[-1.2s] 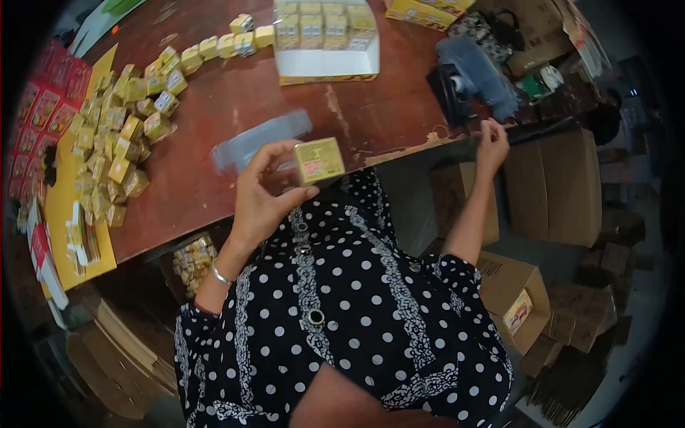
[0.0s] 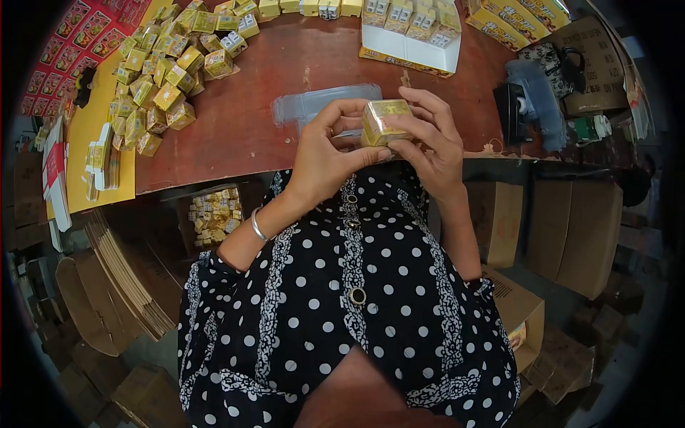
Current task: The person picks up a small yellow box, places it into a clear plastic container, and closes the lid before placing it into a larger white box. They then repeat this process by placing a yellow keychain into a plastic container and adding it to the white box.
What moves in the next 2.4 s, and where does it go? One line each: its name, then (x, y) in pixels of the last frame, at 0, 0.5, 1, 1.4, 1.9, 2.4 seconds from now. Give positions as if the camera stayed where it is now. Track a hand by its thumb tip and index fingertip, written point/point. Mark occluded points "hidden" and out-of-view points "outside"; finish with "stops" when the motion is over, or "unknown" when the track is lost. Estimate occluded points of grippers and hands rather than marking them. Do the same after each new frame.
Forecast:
small yellow box in clear plastic container: (386, 122) (401, 128) (454, 35) (378, 21) stops
left hand: (389, 153)/(372, 110) (385, 152)/(406, 140) (364, 68)/(360, 24) (380, 46)/(362, 12) (322, 108)/(318, 70) (316, 108)/(312, 93)
right hand: (388, 145)/(393, 112) (424, 85)/(391, 99) (458, 48)/(472, 29) (388, 31)/(390, 3) (383, 33)/(382, 2) (402, 38)/(403, 17)

